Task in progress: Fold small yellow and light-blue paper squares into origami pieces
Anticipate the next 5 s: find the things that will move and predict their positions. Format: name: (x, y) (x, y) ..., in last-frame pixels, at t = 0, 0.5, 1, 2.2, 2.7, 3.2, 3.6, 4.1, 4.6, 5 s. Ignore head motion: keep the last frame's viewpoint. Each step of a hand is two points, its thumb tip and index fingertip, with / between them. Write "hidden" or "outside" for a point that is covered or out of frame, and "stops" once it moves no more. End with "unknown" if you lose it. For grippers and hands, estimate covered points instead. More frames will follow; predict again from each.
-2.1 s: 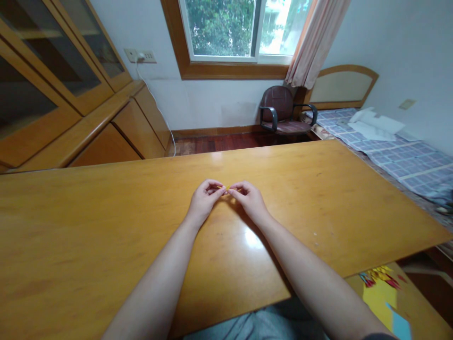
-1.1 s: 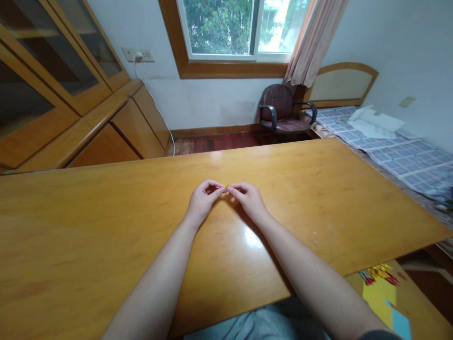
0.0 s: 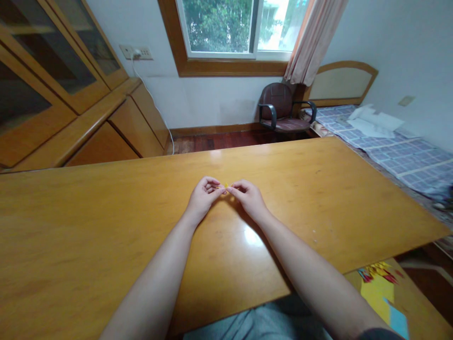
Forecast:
left hand: (226, 190)/(217, 185) (226, 191)/(215, 186) (227, 191)/(219, 181) (227, 191)/(225, 189) (227, 194)/(223, 195) (226, 197)/(220, 200) (227, 197)/(220, 201) (226, 194)/(222, 199) stops

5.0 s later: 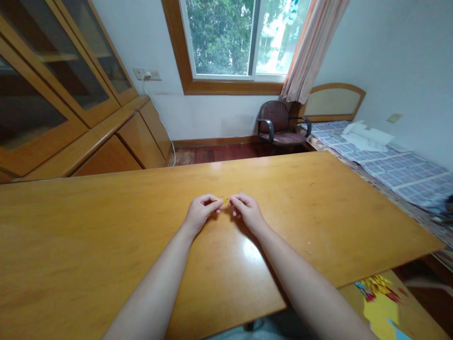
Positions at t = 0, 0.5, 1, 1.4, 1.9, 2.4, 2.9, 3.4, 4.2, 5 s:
left hand: (223, 203)/(220, 208) (224, 200)/(222, 200) (223, 199)/(225, 198) (223, 200)/(226, 201) (223, 200)/(226, 200) (223, 200)/(225, 196) (225, 200)/(225, 197) (225, 200)/(225, 199) (223, 197)/(221, 197) (223, 198)/(219, 197)

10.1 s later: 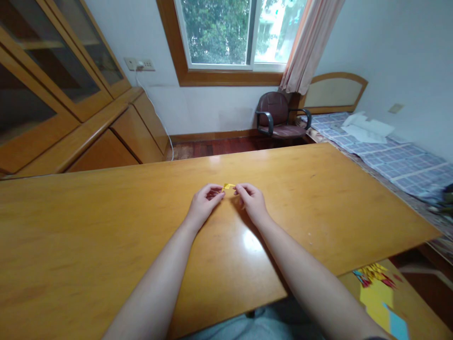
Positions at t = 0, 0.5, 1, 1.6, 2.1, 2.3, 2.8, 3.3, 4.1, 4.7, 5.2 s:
right hand: (238, 186)/(234, 190) (236, 190)/(234, 196) (235, 188)/(235, 191) (231, 192)/(229, 193) stops

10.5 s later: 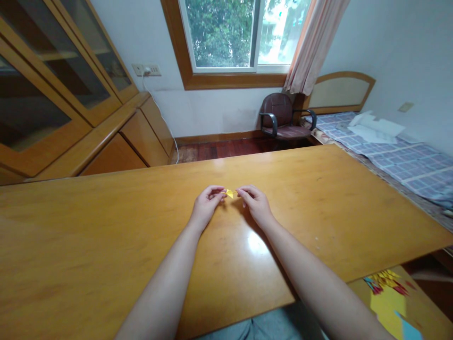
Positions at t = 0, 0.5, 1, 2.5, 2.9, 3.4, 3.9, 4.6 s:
small yellow origami piece: (230, 194) (230, 192) (230, 192) (229, 208) (229, 208) (230, 205) (232, 204) (227, 201)
left hand: (225, 194)/(223, 190) (224, 193)/(222, 191) (218, 192)/(218, 190) (220, 216)/(220, 214) (224, 214)/(222, 214) (228, 210)/(225, 208) (229, 208)/(226, 207) (222, 205)/(223, 206)
right hand: (239, 191)/(237, 195) (240, 191)/(237, 193) (241, 191)/(238, 194) (238, 206)/(235, 208) (239, 206)/(235, 207) (241, 204)/(237, 205) (242, 203)/(238, 204) (241, 200)/(238, 201)

